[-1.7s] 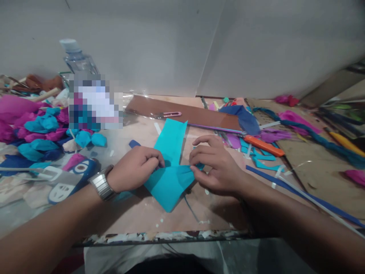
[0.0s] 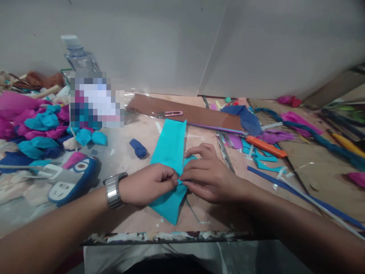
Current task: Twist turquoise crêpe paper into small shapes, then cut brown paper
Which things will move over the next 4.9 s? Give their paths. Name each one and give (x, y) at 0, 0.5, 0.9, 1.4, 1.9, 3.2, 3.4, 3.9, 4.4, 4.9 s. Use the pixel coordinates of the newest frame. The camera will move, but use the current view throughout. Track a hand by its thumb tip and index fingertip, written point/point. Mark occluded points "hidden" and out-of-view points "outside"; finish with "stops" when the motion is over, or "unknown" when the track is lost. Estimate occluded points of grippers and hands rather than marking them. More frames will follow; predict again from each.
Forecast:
left hand: (180, 182)/(172, 192) (183, 181)/(172, 190) (184, 181)/(172, 189) (182, 180)/(175, 188) (181, 179)/(174, 184) (181, 181)/(177, 185) (180, 178)/(177, 183) (181, 185)/(176, 189) (181, 172)/(177, 176) (184, 172)/(179, 175)
right hand: (185, 181)/(183, 181) (185, 180)/(183, 179) (185, 179)/(184, 179) (187, 179)/(182, 179) (186, 177)/(182, 176) (187, 178)/(184, 179) (191, 175)/(184, 176) (188, 180)/(185, 182) (194, 159)/(196, 135) (189, 177)/(182, 168)

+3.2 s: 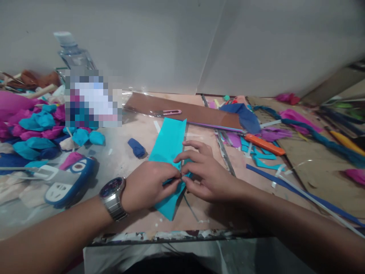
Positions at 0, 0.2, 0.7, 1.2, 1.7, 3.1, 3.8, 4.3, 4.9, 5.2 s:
turquoise crêpe paper strip: (170, 161) (171, 160) (171, 163) (174, 167) (175, 165) (174, 165) (169, 160) (171, 166) (169, 173) (166, 163)
left hand: (180, 180)/(176, 184) (178, 177)/(176, 182) (180, 184)/(174, 188) (180, 171)/(175, 175) (182, 171)/(178, 174) (181, 168)/(177, 171) (179, 176)/(173, 180) (180, 182)/(174, 187) (171, 206)/(167, 212) (158, 175)/(156, 180)
right hand: (185, 177)/(183, 179) (190, 175)/(182, 175) (186, 179)/(184, 181) (192, 158)/(195, 133) (187, 176)/(180, 167) (196, 156)/(187, 151) (185, 178)/(180, 171) (189, 174)/(186, 174) (192, 173)/(190, 174) (193, 165)/(191, 167)

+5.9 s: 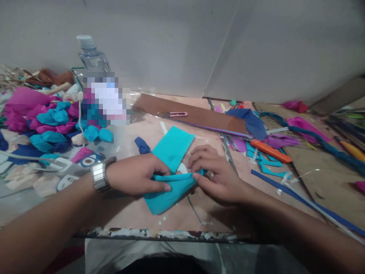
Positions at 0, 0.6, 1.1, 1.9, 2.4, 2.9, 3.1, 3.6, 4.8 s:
turquoise crêpe paper strip: (171, 179) (147, 188) (120, 215) (144, 216) (149, 210) (146, 207) (151, 213) (157, 208) (156, 213)
left hand: (172, 192)/(160, 189) (107, 201)/(134, 187) unknown
right hand: (193, 175)/(194, 178) (220, 142)/(223, 148) (205, 153)/(208, 160) (189, 175)/(190, 177) (191, 173)/(191, 177) (197, 166)/(198, 169) (197, 165)/(197, 169) (193, 169)/(193, 172) (192, 175)/(193, 178)

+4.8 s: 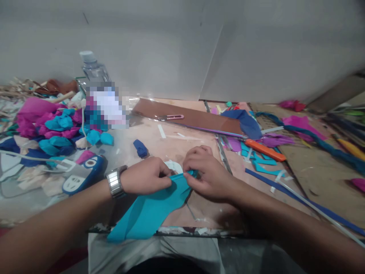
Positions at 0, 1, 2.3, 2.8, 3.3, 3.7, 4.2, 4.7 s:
left hand: (166, 181)/(157, 184) (166, 170)/(152, 182) (177, 180)/(161, 185) (171, 183)/(168, 190) (178, 175)/(166, 185) (175, 184)/(170, 188) (177, 179)/(168, 188) (175, 179)/(165, 187)
right hand: (186, 173)/(186, 177) (190, 169)/(191, 172) (180, 175)/(179, 177) (180, 176)/(176, 177) stops

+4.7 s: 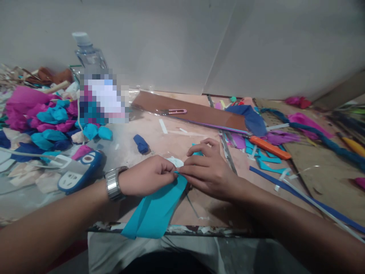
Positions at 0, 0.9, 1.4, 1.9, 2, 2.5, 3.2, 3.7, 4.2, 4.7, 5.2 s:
left hand: (179, 176)/(168, 185) (178, 172)/(167, 181) (178, 172)/(170, 182) (180, 176)/(174, 184) (180, 178)/(174, 184) (180, 177)/(170, 183) (181, 175)/(172, 183) (180, 178)/(174, 186) (182, 180)/(167, 188) (183, 182)/(168, 189) (180, 186)/(172, 191)
right hand: (183, 173)/(179, 172) (184, 172)/(182, 170) (184, 170)/(182, 171) (187, 173)/(182, 174) (187, 173)/(183, 175) (187, 174)/(184, 176) (186, 174)/(183, 175) (186, 175)/(184, 175) (190, 175)/(191, 177) (186, 176)/(184, 177) (187, 175)/(182, 177)

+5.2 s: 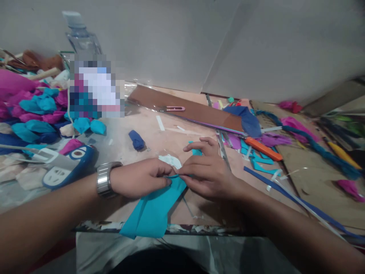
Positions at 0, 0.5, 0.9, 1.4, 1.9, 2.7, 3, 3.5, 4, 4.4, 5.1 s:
turquoise crêpe paper strip: (156, 204) (157, 205) (159, 202) (160, 200) (160, 200) (158, 206) (157, 202) (161, 201) (165, 200) stops
left hand: (176, 184)/(168, 190) (181, 177)/(175, 186) (180, 177)/(176, 188) (180, 173)/(170, 185) (180, 173)/(169, 184) (181, 179)/(168, 186) (178, 174)/(168, 183) (179, 177)/(172, 184) (178, 177)/(167, 187) (178, 176)/(167, 187) (179, 179)/(167, 189)
right hand: (183, 173)/(178, 175) (183, 174)/(180, 176) (183, 173)/(178, 174) (182, 171)/(179, 171) (181, 172)/(181, 172) (183, 175)/(181, 178) (186, 176)/(181, 173) (186, 174)/(185, 175) (188, 172)/(186, 174) (185, 172)/(185, 173) (183, 178)/(181, 176)

